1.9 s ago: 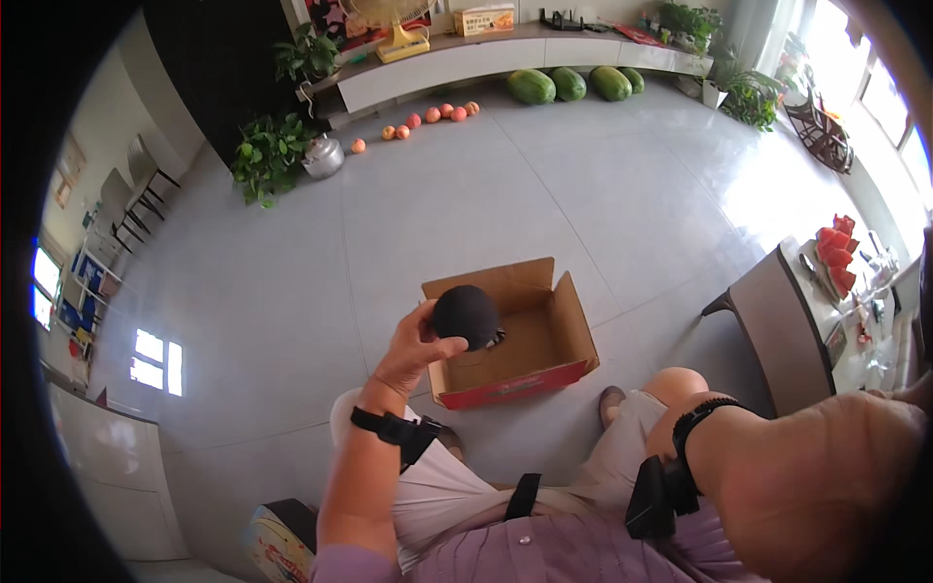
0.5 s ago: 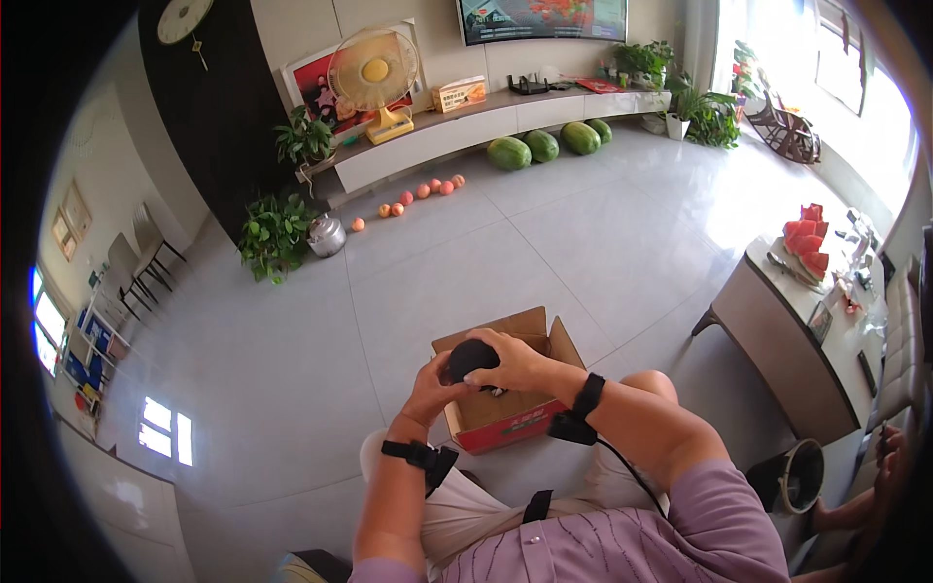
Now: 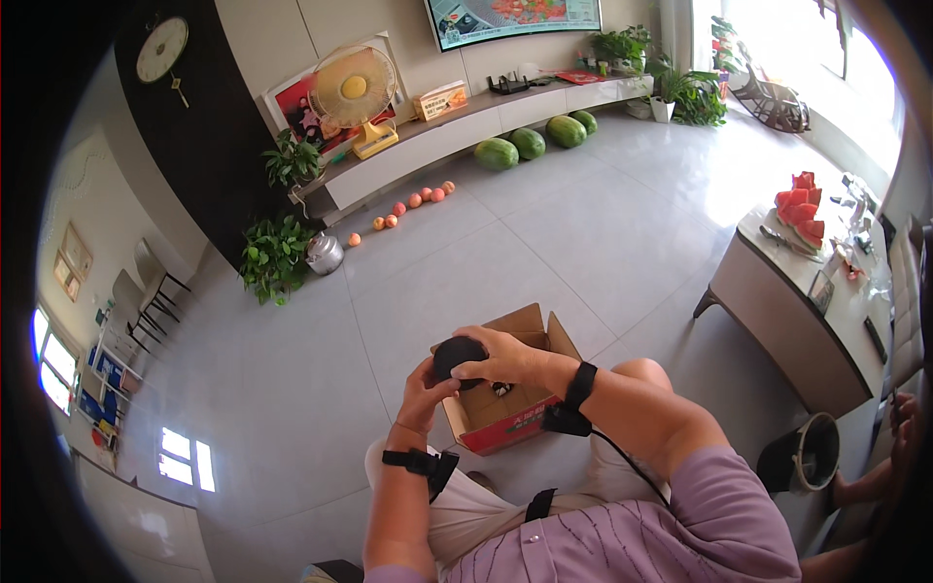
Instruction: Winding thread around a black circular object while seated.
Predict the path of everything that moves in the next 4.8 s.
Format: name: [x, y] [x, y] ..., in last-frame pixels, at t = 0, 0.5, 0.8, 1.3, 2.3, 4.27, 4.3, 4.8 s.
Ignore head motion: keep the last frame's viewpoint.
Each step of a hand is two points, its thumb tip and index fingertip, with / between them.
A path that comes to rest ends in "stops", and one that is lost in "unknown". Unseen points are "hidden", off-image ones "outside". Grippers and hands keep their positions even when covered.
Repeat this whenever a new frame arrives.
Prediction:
black ball of thread: [459, 361] [463, 344] [474, 316] [466, 362] [467, 329] [459, 358] [460, 361] [465, 392]
left hand: [458, 382]/[454, 357] [448, 371]/[457, 361] [457, 373]/[458, 368] [438, 374]/[437, 371] [456, 378]/[457, 377] [439, 369]/[438, 372] [438, 368]/[436, 371] [444, 373]/[437, 375]
right hand: [458, 372]/[457, 340] [465, 338]/[460, 328] [480, 305]/[475, 309] [467, 379]/[461, 336] [462, 331]/[471, 311] [464, 377]/[456, 330] [464, 381]/[454, 334] [462, 398]/[453, 375]

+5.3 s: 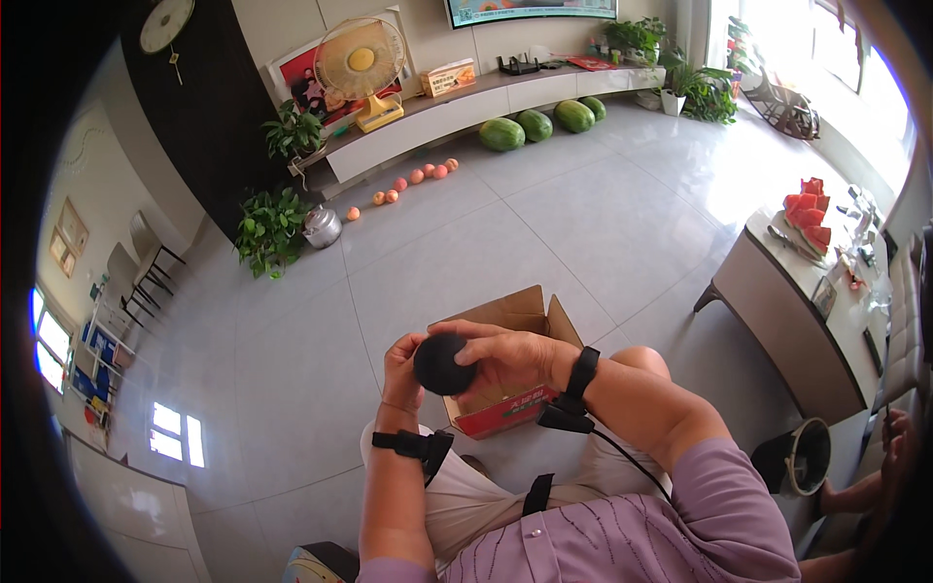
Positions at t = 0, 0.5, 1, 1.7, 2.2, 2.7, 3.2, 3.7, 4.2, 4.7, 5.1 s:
black ball of thread: [445, 363] [466, 313] [465, 359] [445, 348] [458, 322] [454, 378] [440, 360] [451, 323] [454, 360] [434, 362] [449, 302]
left hand: [428, 339]/[431, 342] [455, 353]/[457, 353] [437, 346]/[437, 346] [436, 345]/[442, 350] [451, 362]/[454, 364] [430, 350]/[430, 351] [426, 343]/[432, 348] [451, 362]/[456, 365] [427, 354]/[428, 357] [423, 341]/[429, 347] [448, 351]/[452, 358]
right hand: [457, 355]/[431, 335] [465, 314]/[471, 289] [466, 374]/[449, 336] [461, 343]/[440, 323] [457, 330]/[461, 295] [462, 387]/[440, 354] [454, 363]/[431, 333] [451, 330]/[458, 297] [459, 377]/[444, 333] [441, 362]/[426, 336] [456, 302]/[456, 275]

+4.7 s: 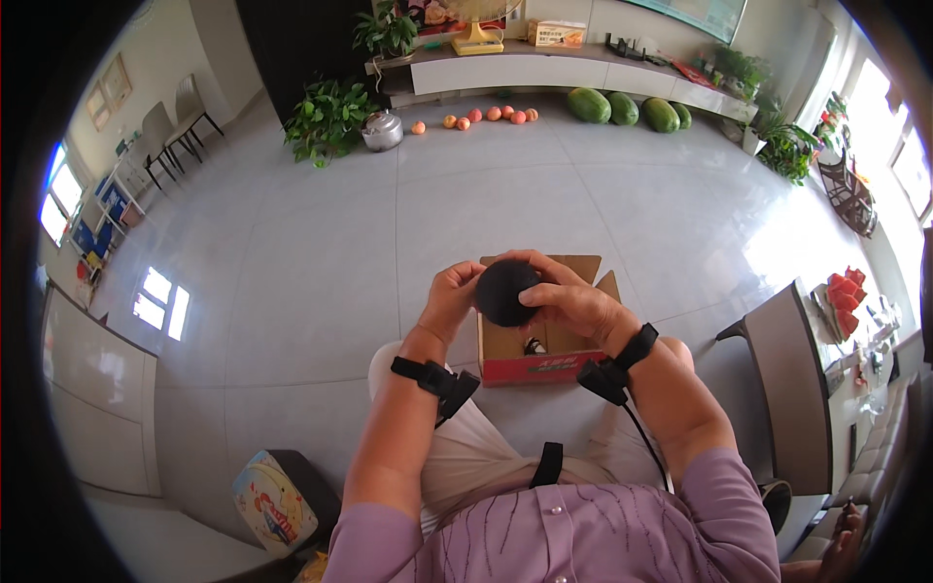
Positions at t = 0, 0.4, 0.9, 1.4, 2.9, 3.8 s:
black ball of thread: [509, 293] [544, 237] [527, 277] [512, 314] [521, 303] [534, 260]
left hand: [490, 269]/[492, 277] [513, 287]/[512, 296] [500, 287]/[498, 292] [498, 277]/[496, 280] [507, 288]/[504, 292] [512, 292]/[513, 296]
right hand: [522, 295]/[504, 263] [557, 239]/[556, 213] [525, 295]/[526, 245] [524, 314]/[501, 279] [522, 314]/[514, 278] [546, 253]/[535, 240]

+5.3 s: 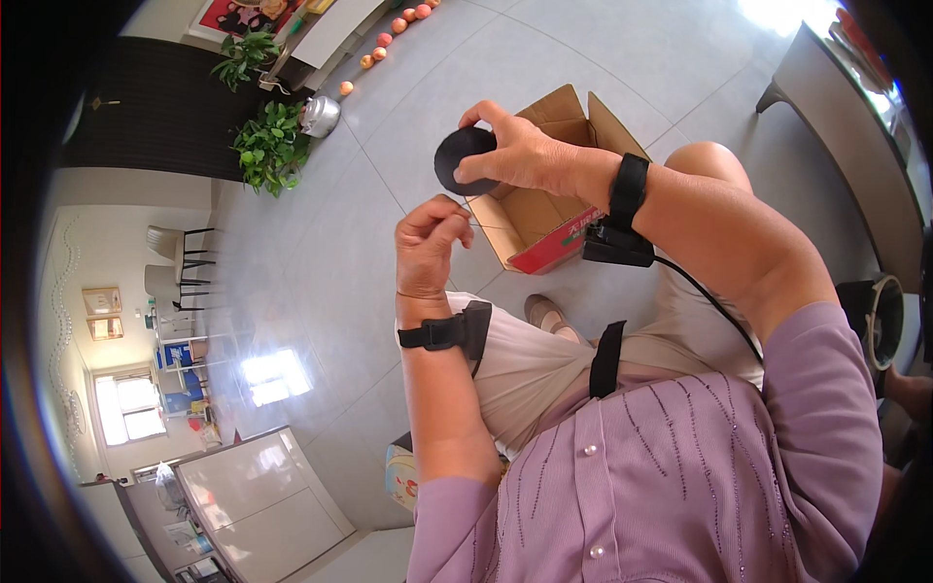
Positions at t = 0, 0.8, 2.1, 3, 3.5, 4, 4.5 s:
black ball of thread: [469, 160] [455, 171] [456, 181] [472, 136] [488, 197] [451, 171] [466, 125]
left hand: [467, 222]/[470, 217] [445, 192]/[448, 191] [447, 185]/[456, 187] [482, 192]/[486, 190] [460, 187]/[458, 187] [430, 165]/[435, 159] [474, 181]/[475, 172]
right hand: [461, 173]/[466, 127] [453, 162]/[441, 146] [468, 163]/[437, 161] [465, 143]/[471, 107] [490, 207]/[467, 179] [466, 141]/[435, 158] [468, 102]/[467, 99]

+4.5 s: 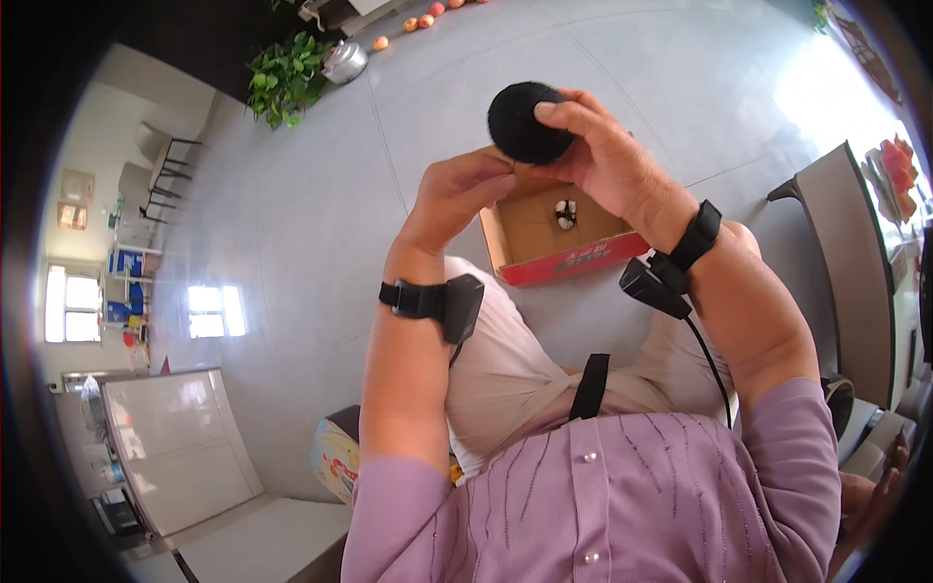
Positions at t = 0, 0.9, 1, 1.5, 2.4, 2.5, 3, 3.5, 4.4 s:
black ball of thread: [531, 122] [516, 182] [503, 172] [522, 111] [509, 171] [503, 174] [513, 116] [526, 125] [526, 113]
left hand: [510, 180]/[513, 171] [489, 146]/[492, 148] [479, 144]/[484, 147] [499, 146]/[502, 153] [480, 144]/[476, 144] [472, 141]/[472, 142] [492, 145]/[494, 145] [504, 146]/[505, 145] [512, 163]/[510, 173]
right hand: [548, 103]/[538, 97] [527, 169]/[508, 149] [525, 151]/[491, 138] [535, 96]/[530, 88] [498, 163]/[502, 147] [499, 159]/[494, 151] [524, 101]/[510, 102] [510, 127]/[541, 98] [530, 100]/[537, 95]

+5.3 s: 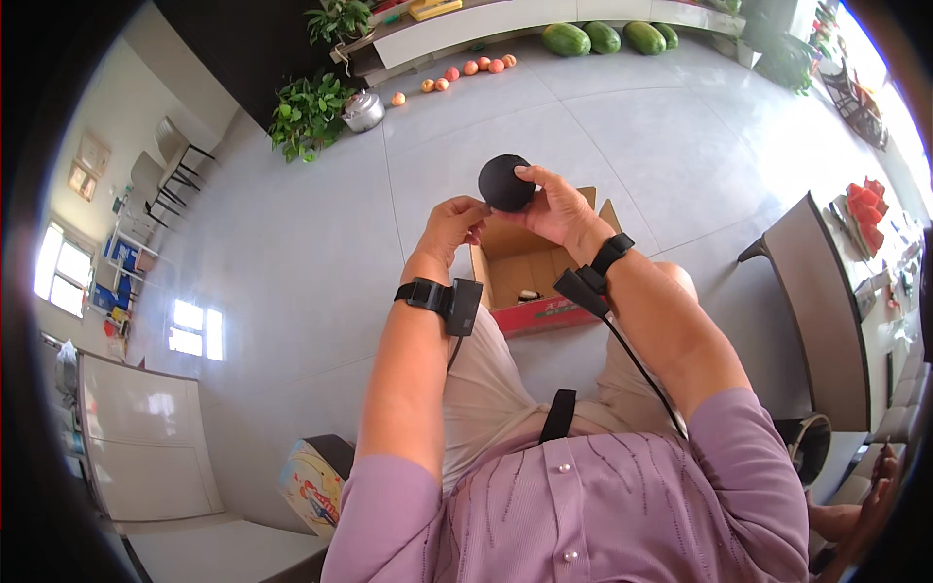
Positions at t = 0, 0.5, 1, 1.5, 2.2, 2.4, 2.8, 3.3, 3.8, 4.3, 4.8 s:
black ball of thread: [507, 182] [499, 211] [492, 210] [497, 196] [516, 197] [510, 227] [497, 236] [496, 222] [453, 217] [459, 216] [456, 226]
open red cardboard box: [544, 267] [544, 267] [544, 267] [544, 267] [544, 267] [544, 267] [544, 267] [544, 267] [544, 267] [550, 261] [533, 286]
left hand: [488, 203]/[488, 212] [474, 196]/[474, 197] [472, 192]/[472, 199] [478, 200]/[479, 209] [511, 221]/[507, 225] [486, 214]/[483, 219] [477, 204]/[477, 208] [486, 212]/[491, 202] [454, 218]/[454, 208] [461, 218]/[464, 209] [460, 228]/[460, 219]
right hand: [517, 171]/[509, 168] [490, 207]/[504, 188] [501, 195]/[489, 196] [503, 185]/[496, 176] [505, 197]/[523, 176] [501, 235]/[506, 206] [498, 225]/[491, 225] [504, 203]/[491, 215] [499, 264]/[493, 248] [542, 318]/[537, 315] [527, 343]/[525, 340]

